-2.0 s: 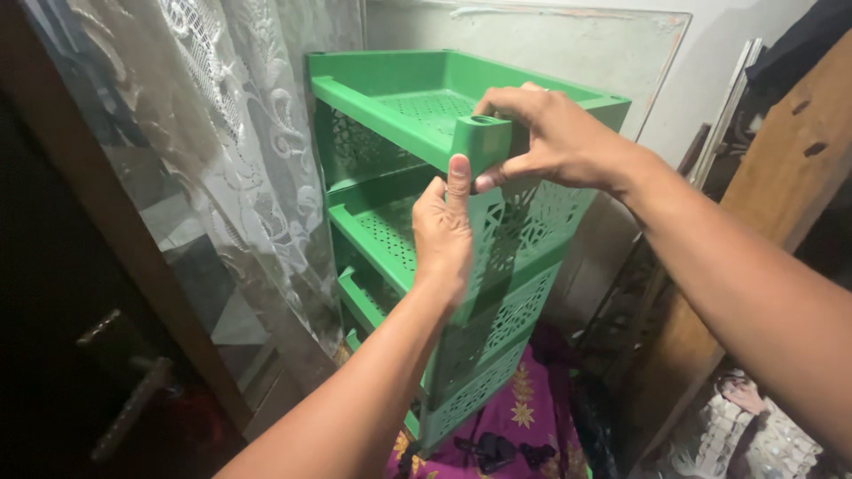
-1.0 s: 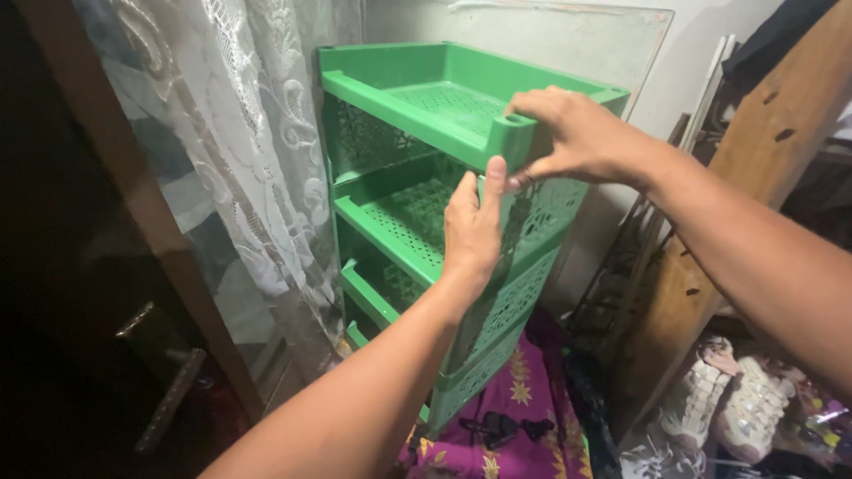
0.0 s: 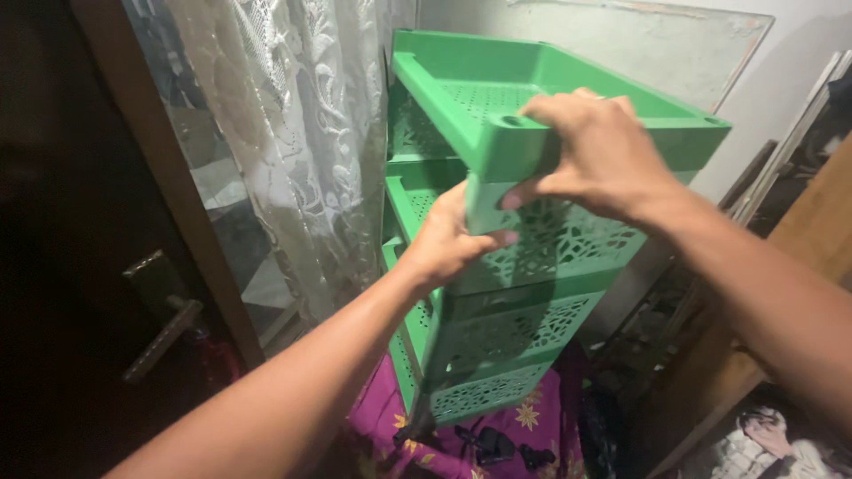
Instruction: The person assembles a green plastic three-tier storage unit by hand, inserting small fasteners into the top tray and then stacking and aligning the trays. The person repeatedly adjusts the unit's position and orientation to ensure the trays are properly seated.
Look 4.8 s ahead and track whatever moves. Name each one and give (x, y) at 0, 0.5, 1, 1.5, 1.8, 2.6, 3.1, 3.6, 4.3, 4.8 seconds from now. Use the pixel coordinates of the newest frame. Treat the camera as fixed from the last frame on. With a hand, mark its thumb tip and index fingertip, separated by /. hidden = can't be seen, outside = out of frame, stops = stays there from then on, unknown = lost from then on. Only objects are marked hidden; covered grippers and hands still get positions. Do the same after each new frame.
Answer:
green plastic tiered storage rack: (506, 266) (498, 260) (489, 271) (450, 250) (438, 252) (447, 260) (472, 256) (466, 245) (462, 255) (472, 261)
left hand: (515, 238)/(513, 174) (467, 305)/(449, 250) (441, 289)/(448, 227) (399, 136)/(401, 129) (393, 112)/(398, 130) (404, 124)/(399, 128) (583, 108)/(586, 60) (600, 197)/(614, 130) (596, 208)/(612, 138) (585, 214)/(613, 135)
right hand: (510, 208)/(526, 122) (480, 196)/(504, 116) (448, 176)/(483, 99) (497, 148)/(547, 141) (482, 151)/(533, 134) (552, 171)/(593, 133) (641, 149)/(644, 170) (654, 160)/(611, 173) (638, 179)/(614, 180) (652, 178)/(604, 198)

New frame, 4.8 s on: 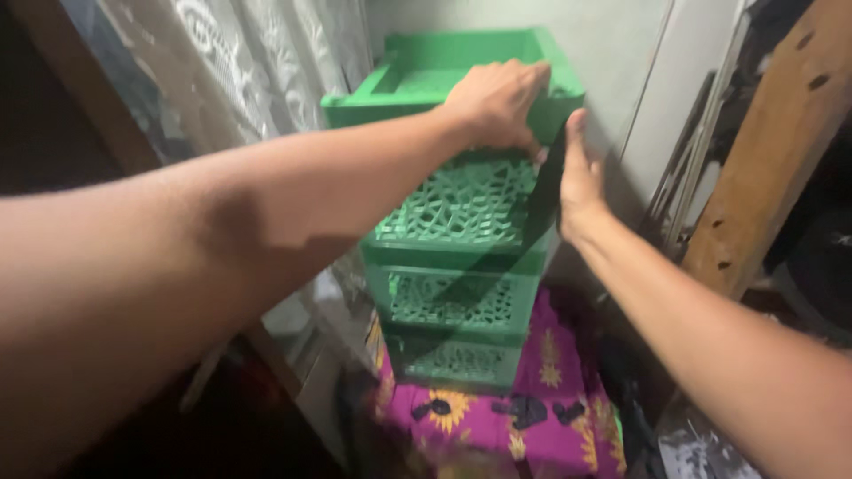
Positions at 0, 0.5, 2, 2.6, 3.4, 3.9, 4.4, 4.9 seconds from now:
green plastic tiered storage rack: (455, 233) (450, 236) (451, 243) (447, 231) (451, 231) (446, 218) (452, 224) (443, 217)
left hand: (535, 159)/(535, 84) (526, 159)/(528, 88) (543, 160)/(524, 100) (537, 156)/(529, 93) (544, 158)/(530, 92) (542, 150)/(534, 91) (543, 148)/(539, 99) (540, 128)/(537, 75)
right hand: (579, 110)/(545, 139) (574, 115)/(538, 144) (574, 111)/(542, 137) (569, 121)/(545, 137) (572, 120)/(548, 149) (577, 110)/(553, 132) (589, 118)/(571, 148) (555, 120)/(539, 133)

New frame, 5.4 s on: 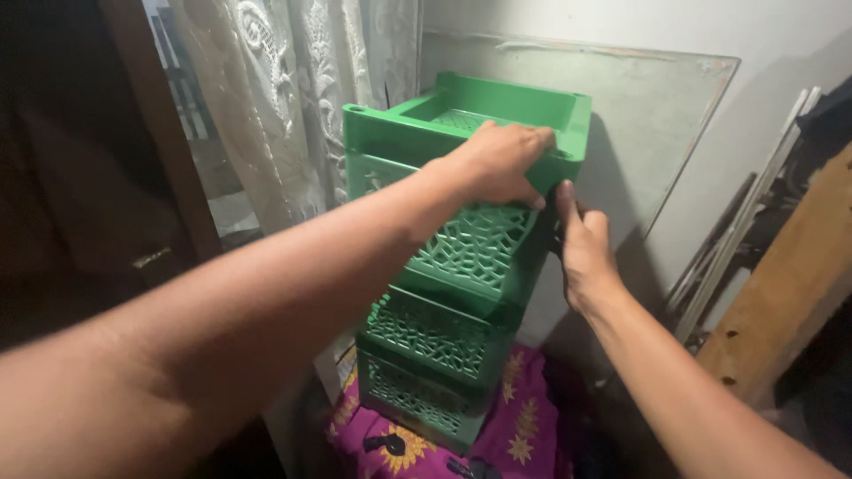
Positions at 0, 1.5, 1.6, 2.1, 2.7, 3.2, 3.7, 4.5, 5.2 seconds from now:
green plastic tiered storage rack: (450, 273) (443, 276) (438, 272) (424, 253) (420, 252) (421, 252) (439, 255) (459, 276) (451, 257)
left hand: (538, 211)/(547, 152) (554, 209)/(556, 161) (537, 202)/(537, 137) (383, 133)/(384, 117) (394, 158)/(381, 127) (384, 150)/(387, 170) (382, 138)/(390, 176) (367, 142)/(378, 172) (490, 128)/(478, 101)
right hand: (566, 188)/(537, 209) (574, 184)/(563, 216) (564, 185)/(573, 204) (514, 173)/(583, 159) (412, 146)/(438, 104) (387, 131)/(438, 129) (545, 184)/(590, 126) (586, 177)/(572, 199) (572, 192)/(570, 197)

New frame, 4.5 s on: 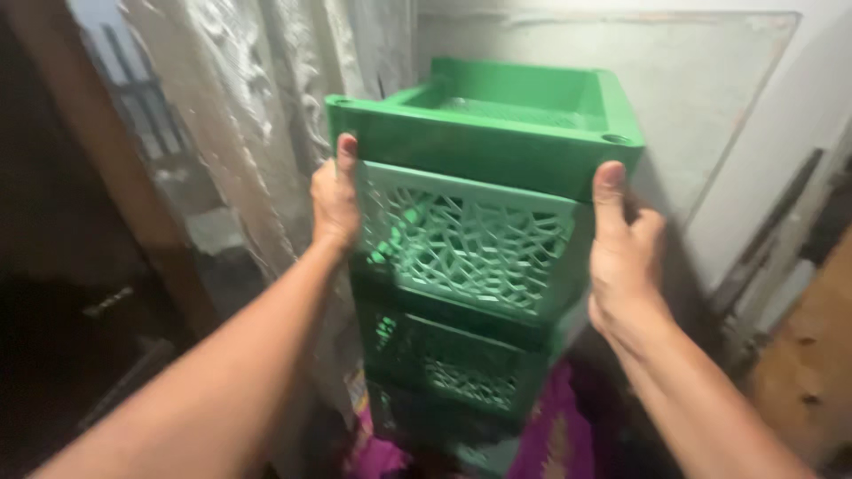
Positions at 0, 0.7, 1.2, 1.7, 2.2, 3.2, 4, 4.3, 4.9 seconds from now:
green plastic tiered storage rack: (466, 286) (454, 263) (446, 269) (450, 263) (437, 249) (473, 263) (486, 263) stops
left hand: (343, 137)/(362, 169) (492, 111)/(473, 78) (557, 219)/(553, 157) (574, 207)/(573, 154) (571, 183)/(573, 129) (574, 195)/(578, 126) (569, 200)/(569, 125) (569, 203)/(574, 132) (563, 208)/(572, 126)
right hand: (616, 164)/(591, 186) (594, 180)/(588, 183) (629, 197)/(592, 227) (630, 188)/(600, 202) (605, 179)/(576, 183) (583, 171)/(563, 181) (581, 170)/(560, 193) (575, 174)/(557, 206) (572, 179)/(566, 215)

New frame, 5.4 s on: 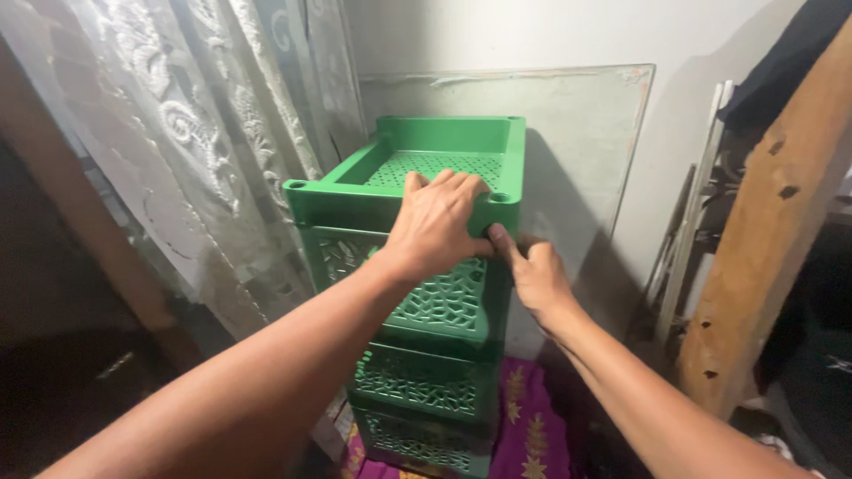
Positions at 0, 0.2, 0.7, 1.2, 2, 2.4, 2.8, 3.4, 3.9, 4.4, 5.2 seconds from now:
green plastic tiered storage rack: (419, 306) (418, 319) (377, 320) (362, 309) (364, 306) (363, 312) (362, 299) (366, 308) (370, 306) (367, 308) (404, 312)
left hand: (490, 249)/(483, 194) (490, 255)/(482, 193) (297, 217)/(281, 200) (301, 212)/(320, 246) (302, 219)/(324, 236) (287, 204)/(320, 230) (291, 205)/(311, 241) (294, 198)/(312, 237) (296, 196)/(318, 233) (298, 200)/(317, 238) (304, 218)/(325, 224)
right hand: (494, 230)/(493, 258) (499, 229)/(502, 266) (427, 208)/(447, 175) (296, 220)/(333, 193) (309, 238)/(337, 168) (316, 237)/(338, 190) (306, 228)/(327, 170) (300, 225)/(313, 165) (306, 224)/(324, 169) (317, 227)/(352, 170) (562, 226)/(566, 239)

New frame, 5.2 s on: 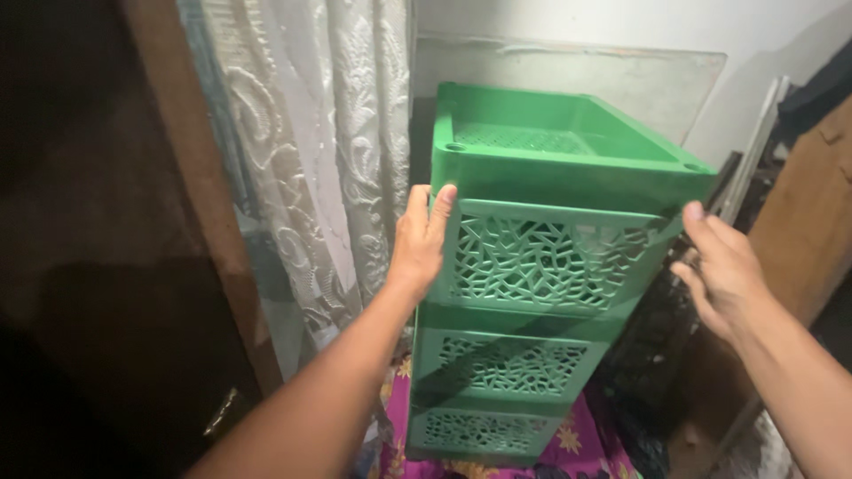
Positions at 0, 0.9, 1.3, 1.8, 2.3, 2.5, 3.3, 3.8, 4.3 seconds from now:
green plastic tiered storage rack: (530, 293) (546, 286) (556, 292) (556, 290) (549, 292) (552, 296) (574, 289) (570, 299) (565, 291)
left hand: (444, 192)/(437, 201) (647, 219)/(631, 171) (650, 232)/(643, 159) (648, 234)/(640, 164) (641, 232)/(634, 166) (644, 233)/(636, 165) (649, 229)/(635, 163) (621, 236)/(629, 169) (623, 228)/(617, 167)
right hand: (692, 209)/(673, 221) (676, 204)/(629, 214) (656, 197)/(618, 228) (661, 192)/(628, 225) (657, 200)/(624, 230) (651, 198)/(626, 232) (677, 198)/(637, 218) (653, 198)/(622, 226) (638, 198)/(613, 229)

